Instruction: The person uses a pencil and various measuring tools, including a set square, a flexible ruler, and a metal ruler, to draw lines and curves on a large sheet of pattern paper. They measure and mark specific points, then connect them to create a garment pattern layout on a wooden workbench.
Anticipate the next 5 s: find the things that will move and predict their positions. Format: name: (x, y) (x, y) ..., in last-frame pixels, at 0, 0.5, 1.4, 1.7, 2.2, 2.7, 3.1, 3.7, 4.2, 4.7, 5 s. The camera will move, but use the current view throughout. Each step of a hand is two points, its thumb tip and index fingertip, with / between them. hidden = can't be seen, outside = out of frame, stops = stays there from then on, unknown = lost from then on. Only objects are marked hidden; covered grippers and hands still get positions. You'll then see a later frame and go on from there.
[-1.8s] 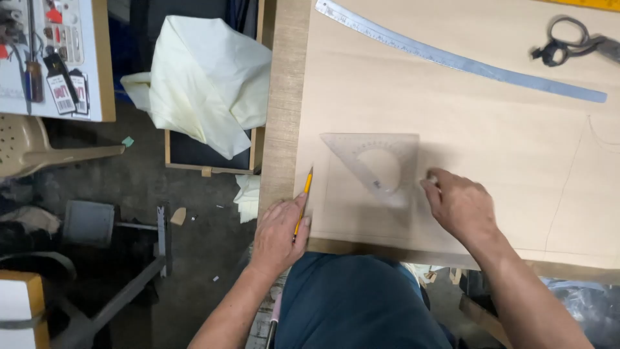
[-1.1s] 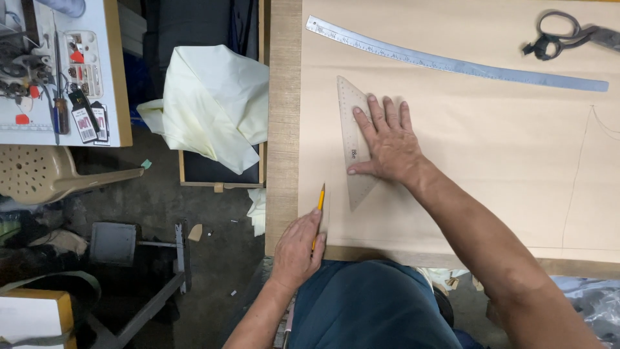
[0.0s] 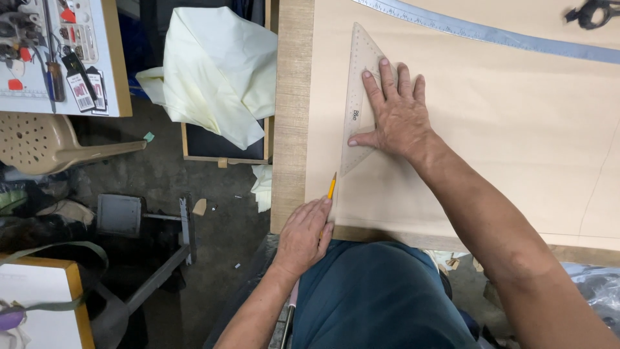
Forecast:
yellow pencil: (330, 194) (333, 190) (335, 186) (342, 129) (347, 81) (366, 225) (449, 215) outside outside outside outside
clear plastic set square: (367, 97) (369, 99) (369, 101) (372, 102) (370, 102) (382, 125) (588, 150) (554, 153) (548, 147) (567, 157) (567, 157)
left hand: (330, 222)/(330, 201) (334, 220)/(333, 196) (336, 216)/(336, 192) (343, 155)/(343, 137) (345, 112)/(345, 96) (355, 246)/(365, 229) (445, 225)/(452, 209) (530, 222)/(540, 207) (538, 204)/(533, 195) outside outside
right hand: (348, 143)/(367, 73) (347, 143)/(368, 75) (348, 144)/(368, 76) (349, 142)/(368, 75) (348, 140)/(367, 74) (365, 166)/(383, 99) (507, 197)/(522, 156) outside outside outside outside

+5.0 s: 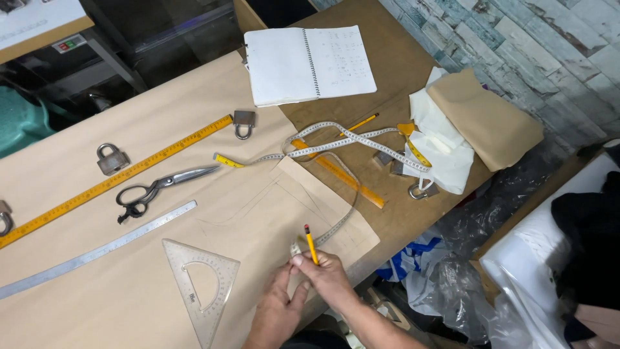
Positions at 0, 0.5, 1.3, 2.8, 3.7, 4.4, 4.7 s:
yellow pencil: (312, 247) (275, 278) outside outside outside outside outside
yellow and white measuring tape: (339, 155) (334, 167) (168, 327) outside outside outside outside
left hand: (305, 284)/(293, 261) (250, 312)/(245, 292) outside outside outside outside outside
right hand: (294, 259)/(291, 264) (282, 280)/(269, 269) outside outside outside outside outside

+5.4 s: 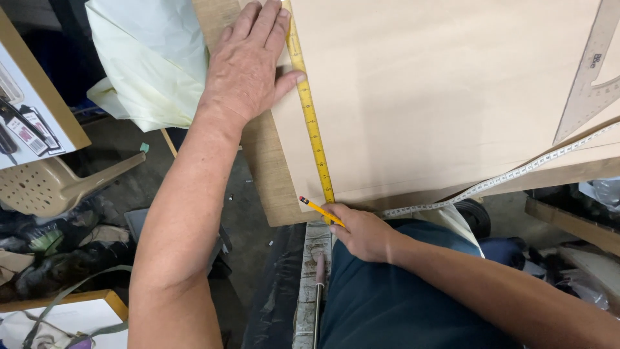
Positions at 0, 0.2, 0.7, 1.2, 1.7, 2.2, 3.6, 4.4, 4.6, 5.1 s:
yellow pencil: (324, 212) (327, 209) (327, 213) (327, 210) (324, 212) (345, 205) (331, 228) stops
left hand: (302, 75)/(284, 11) (303, 89)/(283, 12) (303, 88)/(285, 10) (303, 87)/(284, 11) (304, 88)/(284, 11) (304, 88)/(284, 12) (309, 105)/(291, 34) (307, 104)/(288, 32) (312, 106)/(291, 32) (312, 107)/(293, 32)
right hand: (330, 227)/(323, 205) (330, 226)/(325, 207) (332, 229)/(324, 218) (332, 228)/(322, 221) (330, 231)/(325, 219) (357, 216)/(358, 221) (361, 226)/(328, 201) stops

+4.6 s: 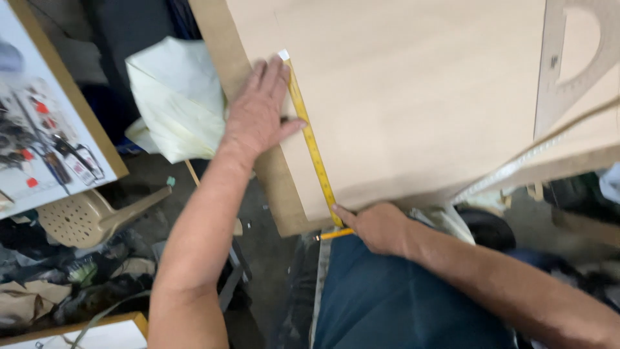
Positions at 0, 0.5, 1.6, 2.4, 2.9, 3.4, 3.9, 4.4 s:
yellow pencil: (336, 234) (337, 233) (353, 58) (309, 49) (435, 152) (560, 119) outside outside
clear plastic set square: (575, 53) (575, 53) (575, 53) (575, 53) (575, 53) outside outside outside
yellow and white measuring tape: (327, 192) (324, 184) (315, 173) (310, 166) (319, 170) (339, 178) outside outside
left hand: (309, 124)/(288, 67) (309, 124)/(289, 67) (304, 128)/(286, 71) (303, 128)/(285, 73) (303, 128)/(287, 73) (329, 131)/(324, 111) outside outside
right hand: (361, 230)/(332, 207) (361, 228)/(331, 207) (322, 59)/(312, 60) (289, 53)/(286, 52) (424, 137)/(418, 115) (545, 109)/(570, 73) outside outside

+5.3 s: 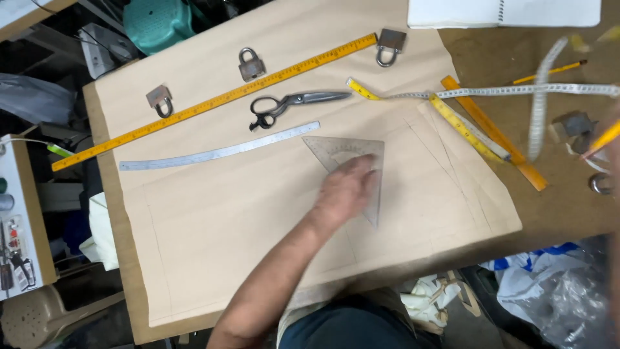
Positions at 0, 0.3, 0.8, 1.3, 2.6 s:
yellow pencil: (603, 141) (368, 225) (400, 226) (333, 247) (140, 251)
clear plastic set square: (355, 168) (353, 168) (413, 163) (412, 170) (412, 170)
yellow and white measuring tape: (494, 107) (478, 107) stops
long yellow yardstick: (223, 99) (223, 99) (223, 99) (199, 112) (156, 206)
curved metal ruler: (223, 152) (224, 153) (215, 138) (181, 147) (181, 147)
left hand: (376, 171)/(376, 157) (251, 175)/(249, 154) (211, 134)/(214, 117) (171, 120)/(174, 116) (150, 261)/(148, 246)
right hand: (521, 141)/(516, 141) (356, 217)/(356, 199) (398, 215)/(407, 200) (333, 234)/(343, 220) (192, 233)/(194, 212)

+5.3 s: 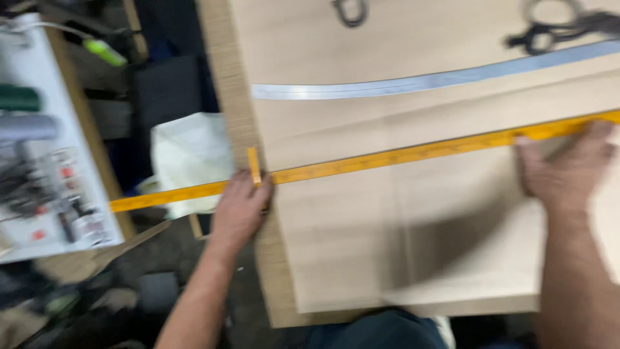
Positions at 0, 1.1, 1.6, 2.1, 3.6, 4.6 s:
yellow pencil: (255, 167) (240, 166) (242, 165) (244, 163) (256, 176) (353, 156)
long yellow yardstick: (373, 160) (396, 156) (439, 155) (397, 158) (375, 163) (385, 161)
right hand: (519, 140)/(589, 120) (515, 137)/(609, 121) (504, 142)/(588, 129) (496, 143)/(590, 129) (487, 143)/(583, 127) (484, 143)/(583, 126)

